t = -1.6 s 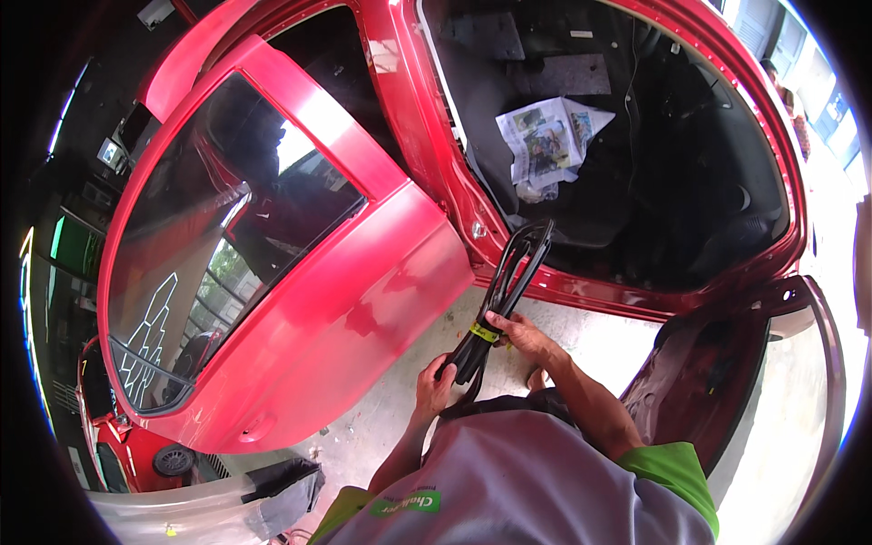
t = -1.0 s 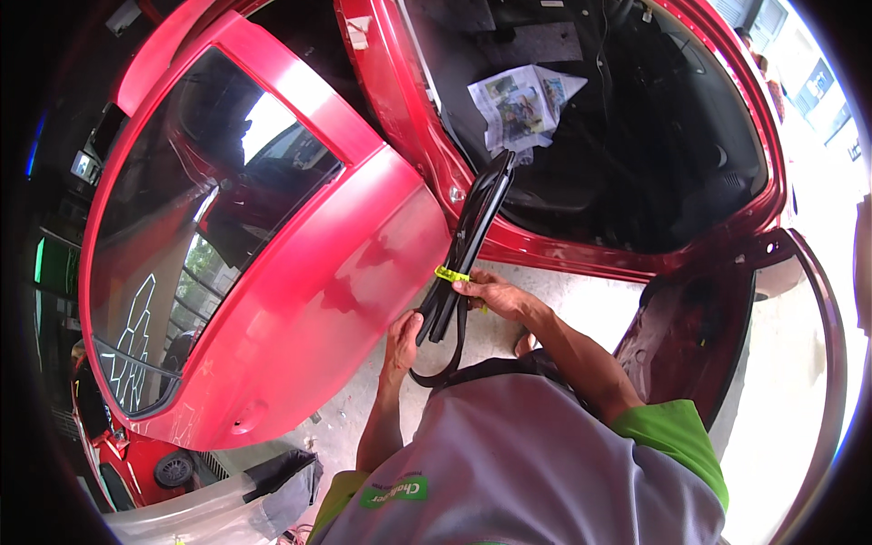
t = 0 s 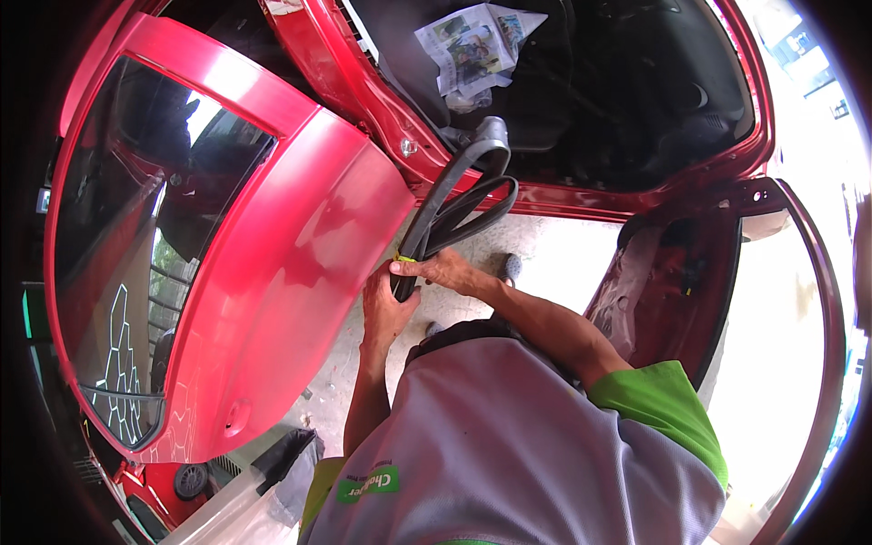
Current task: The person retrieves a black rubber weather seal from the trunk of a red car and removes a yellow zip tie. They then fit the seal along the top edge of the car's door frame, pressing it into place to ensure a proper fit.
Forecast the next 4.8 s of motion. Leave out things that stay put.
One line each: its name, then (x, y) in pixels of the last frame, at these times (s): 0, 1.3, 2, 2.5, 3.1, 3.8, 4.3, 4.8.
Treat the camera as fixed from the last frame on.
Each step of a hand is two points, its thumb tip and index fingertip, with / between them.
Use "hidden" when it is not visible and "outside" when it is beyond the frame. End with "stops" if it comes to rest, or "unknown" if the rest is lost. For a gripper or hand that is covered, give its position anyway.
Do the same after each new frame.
black rubber weather seal: (421, 234) (437, 248) (427, 234) (432, 207) (431, 185) (408, 208) (396, 206) (437, 177)
yellow tape tie with writing: (405, 259) (425, 276) (425, 253) (427, 229) (430, 205) (435, 216) (412, 197) (421, 198)
small crumpled yellow tape wad: hidden hidden hidden (464, 256) hidden hidden (495, 231) (472, 234)
left hand: (419, 289)/(394, 261) (423, 304)/(415, 282) (411, 259)/(417, 261) (429, 248)/(417, 232) (430, 227)/(402, 203) (397, 209)/(410, 194) (374, 218)/(391, 188) (367, 220)/(412, 191)
right hand: (396, 271)/(402, 256) (449, 258)/(442, 251) (441, 214)/(437, 224) (446, 224)/(435, 221) (439, 223)/(430, 205) (466, 179)/(470, 153) (464, 226)/(460, 226) (439, 235)/(456, 175)

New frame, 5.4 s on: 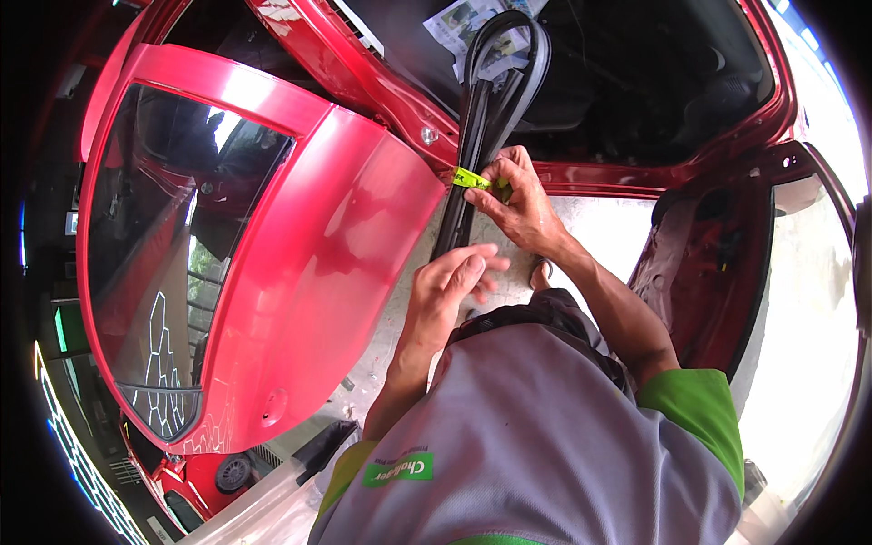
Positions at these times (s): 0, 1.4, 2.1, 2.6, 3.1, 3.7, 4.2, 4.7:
black rubber weather seal: (473, 153) (453, 160) (492, 175) (459, 177) (434, 176) (417, 174) (406, 211) (406, 217)
yellow tape tie with writing: (470, 180) (448, 183) (479, 204) (450, 210) (432, 206) (423, 199) (400, 198) (403, 202)
small crumpled yellow tape wad: (503, 188) (491, 192) (511, 209) (497, 220) (476, 217) (469, 210) (482, 201) (483, 200)
left hand: (471, 249)/(487, 241) (465, 215)/(458, 190) (460, 244)/(436, 177) (445, 245)/(419, 201) (436, 239)/(406, 212) (441, 230)/(414, 206) (426, 223)/(422, 212) (429, 227)/(426, 228)
right hand: (469, 197)/(486, 184) (464, 195)/(464, 182) (483, 232)/(472, 220) (465, 240)/(475, 236) (440, 237)/(452, 236) (430, 233)/(452, 226) (433, 233)/(425, 166) (441, 198)/(429, 173)

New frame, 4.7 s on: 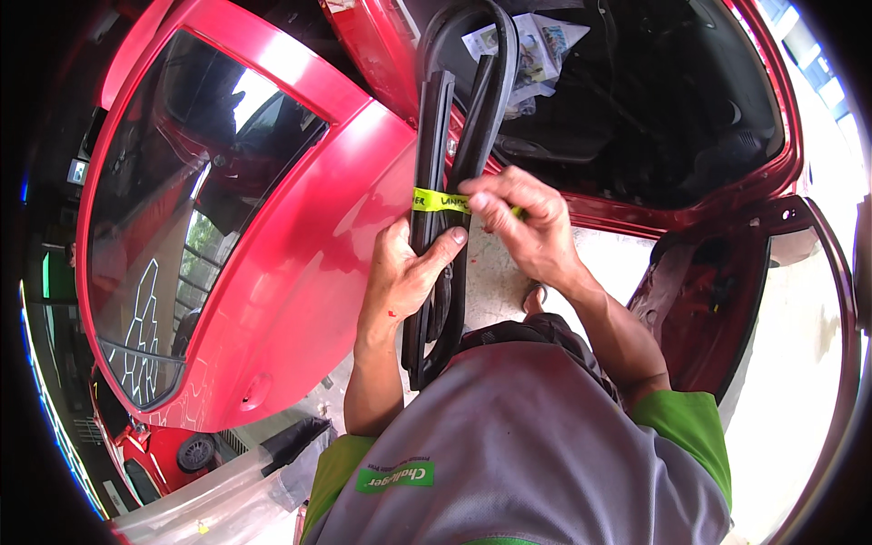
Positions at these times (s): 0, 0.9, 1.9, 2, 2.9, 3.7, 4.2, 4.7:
black rubber weather seal: (439, 218) (451, 183) (423, 242) (390, 266) (461, 268) (410, 191) (388, 159) (317, 174)
yellow tape tie with writing: (443, 202) (459, 199) (454, 294) (430, 287) (562, 185) (668, 251) (576, 165) (552, 220)
left hand: (460, 231)/(456, 231) (468, 235)/(462, 228) (453, 292)/(461, 271) (412, 321)/(432, 311) (387, 225)/(395, 231) unknown
right hand: (480, 204)/(471, 179) (484, 208)/(477, 176) (434, 298)/(474, 294) (422, 285)/(455, 282) (556, 209)/(557, 208) (626, 248)/(646, 234) (542, 226)/(565, 178) (534, 255)/(555, 226)

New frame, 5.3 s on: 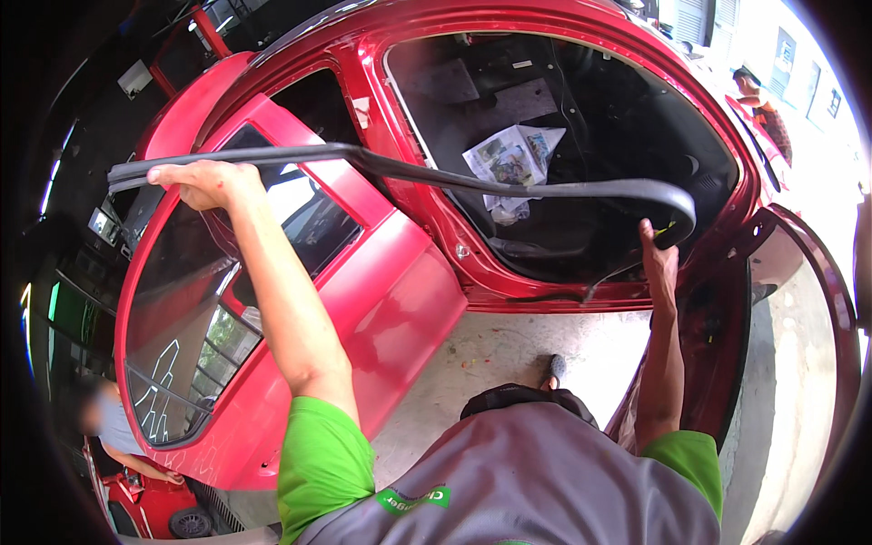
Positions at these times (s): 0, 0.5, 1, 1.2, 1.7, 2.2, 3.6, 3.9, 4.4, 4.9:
black rubber weather seal: (504, 188) (607, 174) (584, 120) (592, 115) (582, 91) (601, 75) (453, 78) (464, 103) (461, 87) (456, 82)
yellow tape tie with writing: (665, 229) (713, 201) (748, 195) (758, 177) (740, 179) (725, 141) (507, 96) (506, 107) (500, 96) (501, 95)
left hand: (148, 172)/(198, 155) (282, 119)/(296, 127) (237, 216)/(250, 190) (225, 260)/(235, 227) (312, 232)/(310, 213) (365, 200)/(363, 179) (415, 118)/(384, 121) (398, 95)/(373, 94) (390, 80)/(371, 79) (391, 79)/(375, 80)
right hand: (647, 221)/(650, 234) (704, 193)/(704, 205) (713, 185)/(735, 172) (717, 176)/(744, 167) (695, 147)/(729, 155) (686, 120)/(715, 130) (492, 127)/(490, 108) (496, 136)/(491, 118) (489, 119)/(487, 105) (489, 116)/(488, 106)

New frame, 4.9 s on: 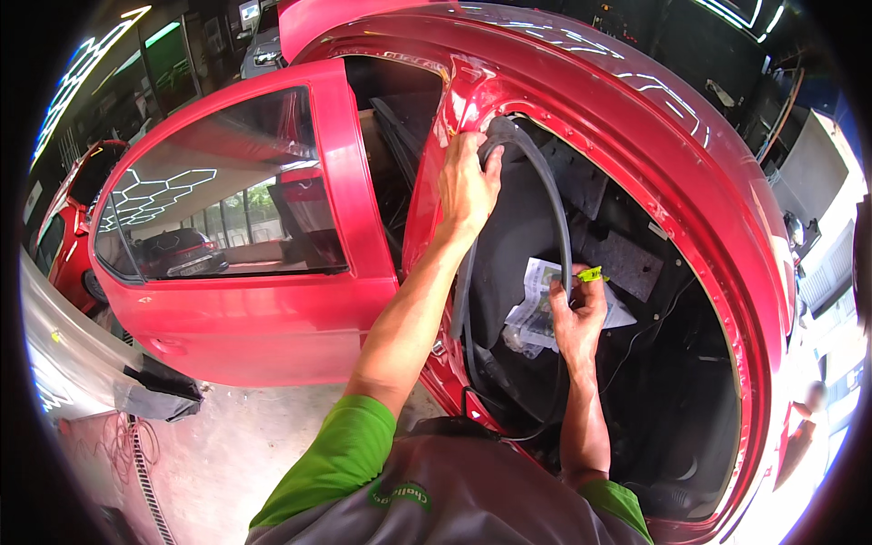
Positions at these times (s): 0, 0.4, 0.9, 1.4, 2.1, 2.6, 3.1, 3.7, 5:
black rubber weather seal: (560, 218) (578, 214) (571, 212) (576, 225) (578, 216) (561, 223) (564, 223) (569, 220) (547, 224)
yellow tape tie with writing: (590, 274) (610, 273) (607, 288) (604, 294) (603, 269) (593, 270) (597, 268) (598, 284) (591, 291)
left hand: (500, 152)/(482, 138) (507, 157)/(493, 144) (510, 158)/(498, 147) (508, 159)/(497, 141) (499, 189)/(485, 159) (489, 205)/(486, 189) (485, 203)/(479, 189) (486, 206)/(479, 193) (478, 205)/(468, 194)
right hand: (556, 284)/(566, 272) (575, 280)/(586, 268) (574, 292)/(583, 284) (571, 294)/(582, 290) (564, 266)/(578, 262) (542, 273)/(562, 266) (548, 272)/(566, 265) (554, 285)/(571, 282) (537, 299)/(560, 294)

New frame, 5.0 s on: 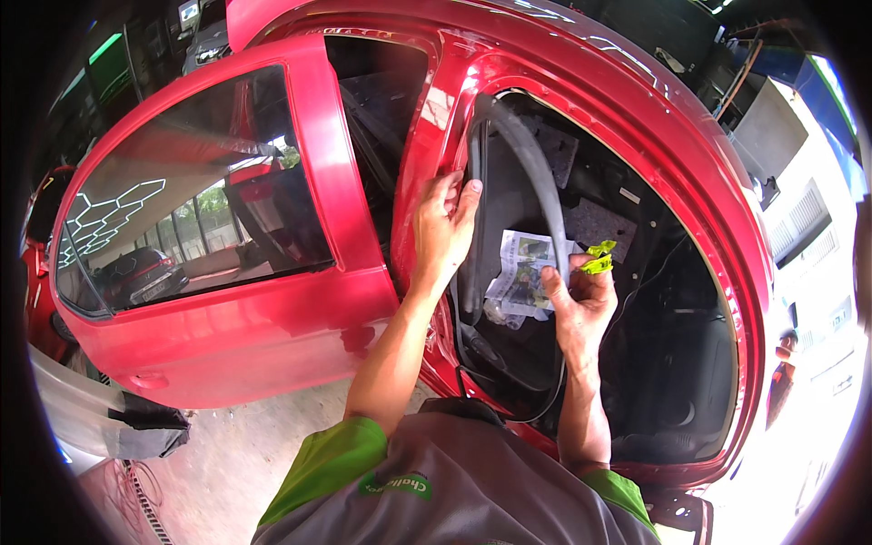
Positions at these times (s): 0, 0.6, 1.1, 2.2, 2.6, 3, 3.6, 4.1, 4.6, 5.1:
black rubber weather seal: (549, 198) (529, 254) (577, 276) (654, 262) (680, 283) (644, 244) (617, 230) (615, 225) (591, 212) (592, 239)
yellow tape tie with writing: (598, 259) (579, 288) (623, 333) (740, 399) (743, 401) (741, 425) (732, 434) (723, 426) (689, 400) (673, 415)
left hand: (475, 183)/(461, 171) (532, 204)/(527, 197) (527, 198)/(532, 198) (521, 116)/(502, 84) (509, 108)/(493, 82) (526, 124)/(501, 102) (520, 136)/(498, 116) (525, 141)/(500, 118) (504, 131)/(478, 111) (539, 179)/(517, 133)
right hand: (548, 271)/(569, 264) (516, 313)/(546, 301) (574, 339)/(589, 337) (709, 387)/(717, 397) (723, 378)/(734, 389) (723, 409)/(726, 419) (714, 430)/(719, 430) (708, 419)/(713, 422) (674, 400)/(683, 394) (660, 403)/(660, 411)

